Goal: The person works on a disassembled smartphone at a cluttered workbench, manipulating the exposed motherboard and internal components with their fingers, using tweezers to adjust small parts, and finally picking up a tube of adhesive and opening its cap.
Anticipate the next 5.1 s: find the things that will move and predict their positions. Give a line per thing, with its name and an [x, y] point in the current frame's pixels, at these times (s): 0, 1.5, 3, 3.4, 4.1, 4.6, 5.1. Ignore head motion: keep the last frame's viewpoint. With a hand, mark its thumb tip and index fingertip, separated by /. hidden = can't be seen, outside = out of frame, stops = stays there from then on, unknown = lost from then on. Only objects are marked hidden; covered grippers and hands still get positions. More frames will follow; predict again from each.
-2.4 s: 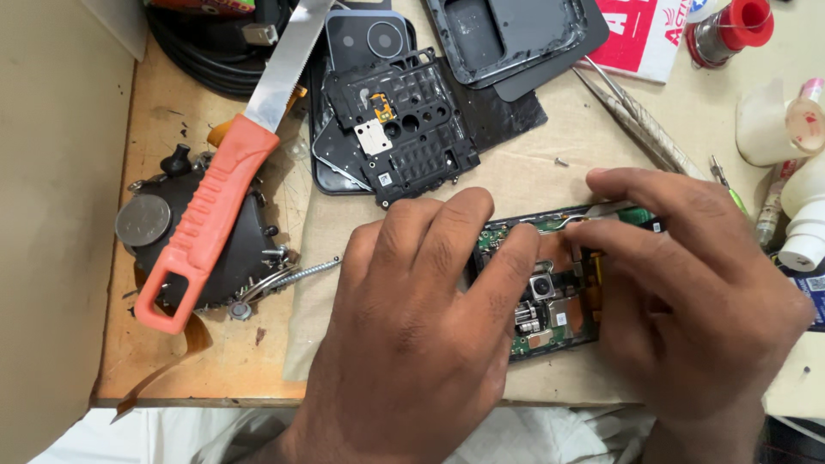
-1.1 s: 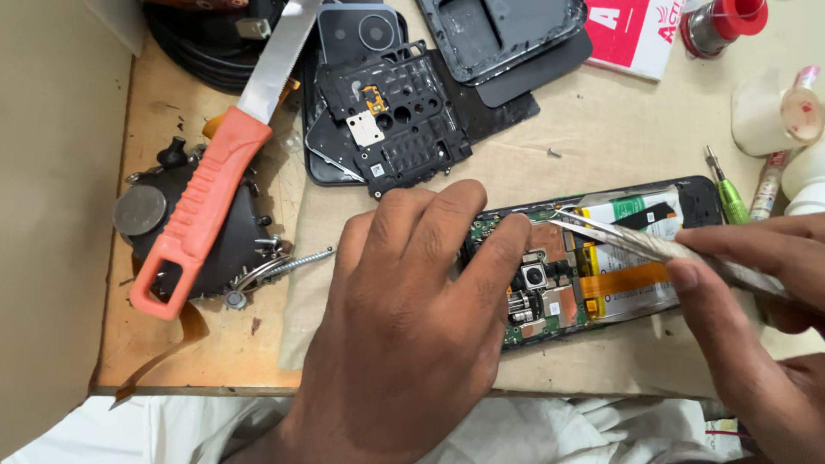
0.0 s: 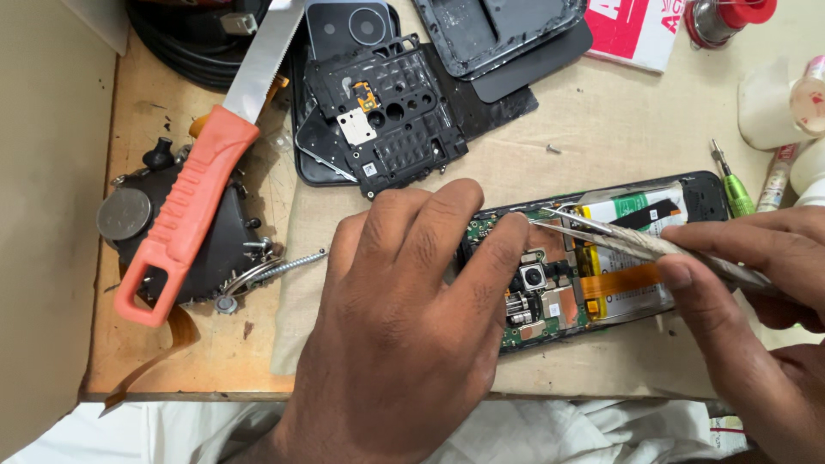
metal tweezers with wrapped grip: [657, 247] [654, 245] [586, 312] [600, 301] [582, 305] [737, 193] [762, 201]
right hand: [662, 270]/[682, 238] [661, 266]/[681, 231] [610, 311]/[551, 212] [616, 287]/[572, 202] [607, 308]/[554, 217] [677, 234]/[696, 186] [763, 224]/[767, 189]

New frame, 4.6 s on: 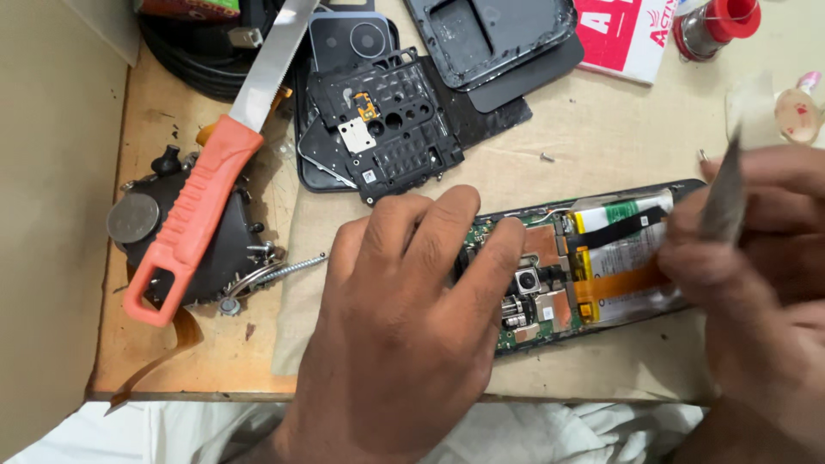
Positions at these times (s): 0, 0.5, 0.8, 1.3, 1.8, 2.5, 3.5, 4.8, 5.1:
metal tweezers with wrapped grip: [724, 200] [744, 209] [708, 209] [696, 216] [691, 235] hidden [607, 239] [606, 242] [594, 239]
right hand: [668, 239]/[687, 193] [750, 230]/[754, 196] [706, 225]/[688, 204] [666, 219]/[679, 210] [648, 243]/[707, 217] [671, 232]/[705, 191] [581, 284]/[541, 228] stops

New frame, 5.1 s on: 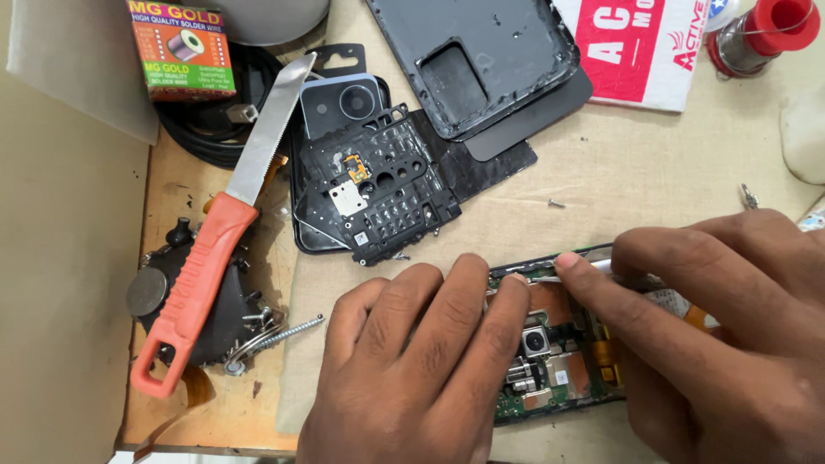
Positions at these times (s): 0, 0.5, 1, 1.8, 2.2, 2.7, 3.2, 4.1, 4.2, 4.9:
metal tweezers with wrapped grip: [632, 280] [651, 264] [639, 263] [641, 264] outside hidden hidden [712, 298] [706, 294] outside
opened smartphone with exposed motherboard: [597, 333] [596, 330] [596, 334] [594, 331] [610, 323] [603, 285] [579, 254] [581, 298] [579, 300] [622, 317]
left hand: [494, 351]/[510, 282] [487, 347]/[511, 278] [487, 347]/[511, 279] [488, 351]/[515, 278] [487, 336]/[525, 269] [500, 292]/[527, 239] [494, 256]/[522, 220] [458, 267]/[507, 227] [450, 276]/[494, 241] [438, 309]/[515, 254]
right hand: [614, 325]/[569, 273] [618, 320]/[558, 254] [626, 322]/[558, 263] [618, 310]/[560, 260] [792, 271]/[792, 208] [670, 285]/[667, 231] [650, 220]/[651, 180] [657, 250]/[666, 210] [657, 250]/[666, 210] outside

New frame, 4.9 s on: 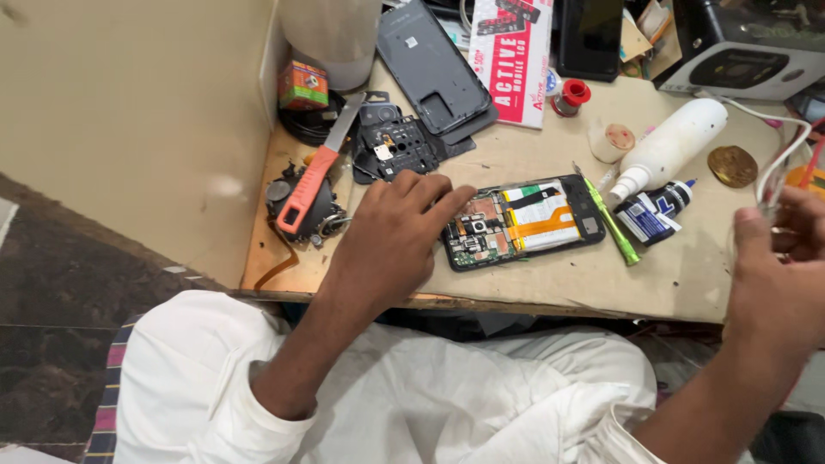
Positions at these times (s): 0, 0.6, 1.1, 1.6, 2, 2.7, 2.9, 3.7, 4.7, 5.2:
metal tweezers with wrapped grip: [771, 206] [740, 224] [712, 240] [712, 240] [712, 240] [712, 240] [712, 240] [712, 240] [731, 294] [562, 332]
left hand: [423, 233]/[464, 191] [431, 233]/[452, 202] [433, 237]/[452, 206] [484, 277]/[471, 191] [483, 279]/[477, 196] [479, 281]/[471, 205] [479, 282]/[470, 205] stops
right hand: [738, 213]/[780, 186] [693, 213]/[699, 201] [543, 269]/[516, 240] [601, 244]/[596, 199] [539, 272]/[534, 206] [530, 269]/[527, 215] [537, 269]/[535, 215] [521, 278]/[534, 271] [708, 314]/[724, 279] [562, 315]/[566, 316]

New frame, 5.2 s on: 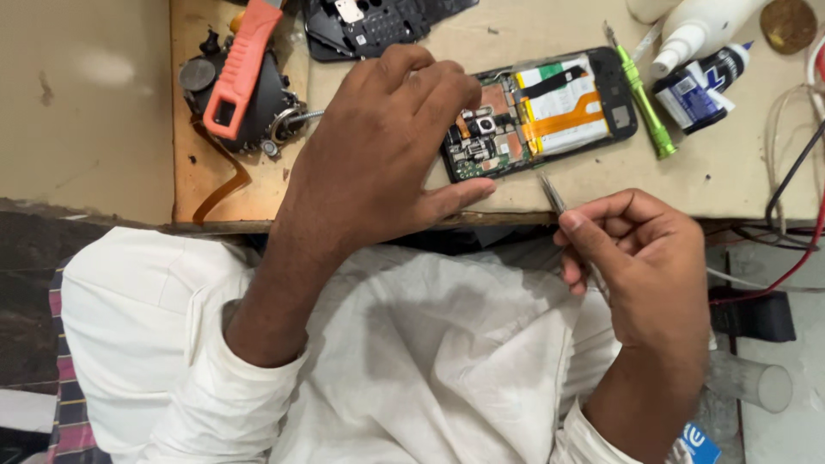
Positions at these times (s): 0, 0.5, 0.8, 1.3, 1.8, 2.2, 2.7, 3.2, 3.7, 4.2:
metal tweezers with wrapped grip: [576, 236] [570, 232] [569, 230] [568, 229] [581, 228] [568, 225] [568, 218] [580, 219] [591, 197] [601, 177]
opened smartphone with exposed motherboard: [535, 117] [536, 118] [537, 116] [537, 117] [537, 116] [534, 117] [531, 118] [530, 119] [527, 97] [524, 108]
left hand: [482, 192]/[472, 93] [484, 199]/[473, 97] [485, 200]/[473, 93] [484, 197]/[474, 93] [484, 198]/[469, 97] [485, 195]/[469, 92] [482, 192]/[473, 93] [480, 190]/[473, 95] [484, 168]/[466, 68] [467, 168]/[471, 74]
right hand: [569, 216]/[571, 217] [567, 212]/[572, 214] [568, 213]/[573, 214] [565, 214]/[572, 216] [565, 223]/[584, 205] [553, 216]/[575, 204] [547, 210]/[566, 199] [559, 213]/[576, 197] [564, 123]/[569, 99] [578, 179]/[578, 162]

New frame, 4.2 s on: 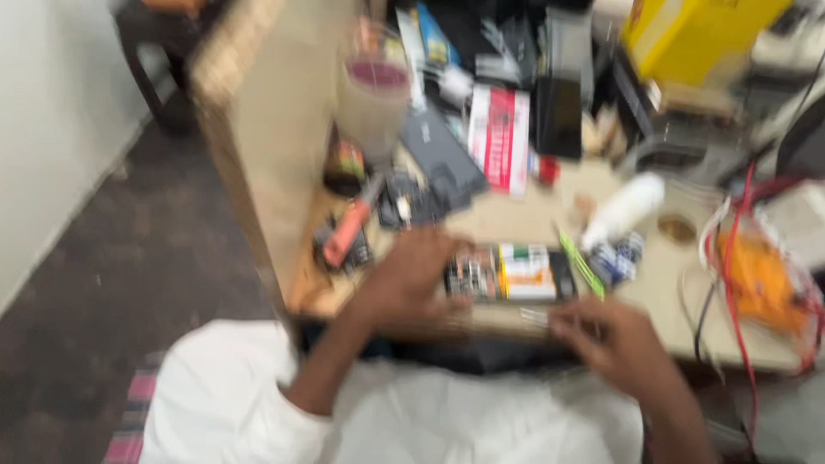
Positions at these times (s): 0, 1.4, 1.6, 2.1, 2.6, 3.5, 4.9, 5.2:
metal tweezers with wrapped grip: [567, 324] [551, 327] [563, 342] [563, 362] [536, 370] [527, 372] stops
left hand: [468, 308]/[471, 249] [468, 315]/[475, 256] [468, 313]/[473, 256] [515, 368]/[494, 317] [513, 372]/[499, 311] [504, 374]/[493, 312] [501, 371]/[490, 312] [500, 368]/[492, 313]
right hand: [558, 328]/[556, 315] [547, 331]/[547, 322] [550, 342]/[551, 326] [541, 361]/[546, 330] [513, 369]/[517, 317] [505, 370]/[511, 320] stops

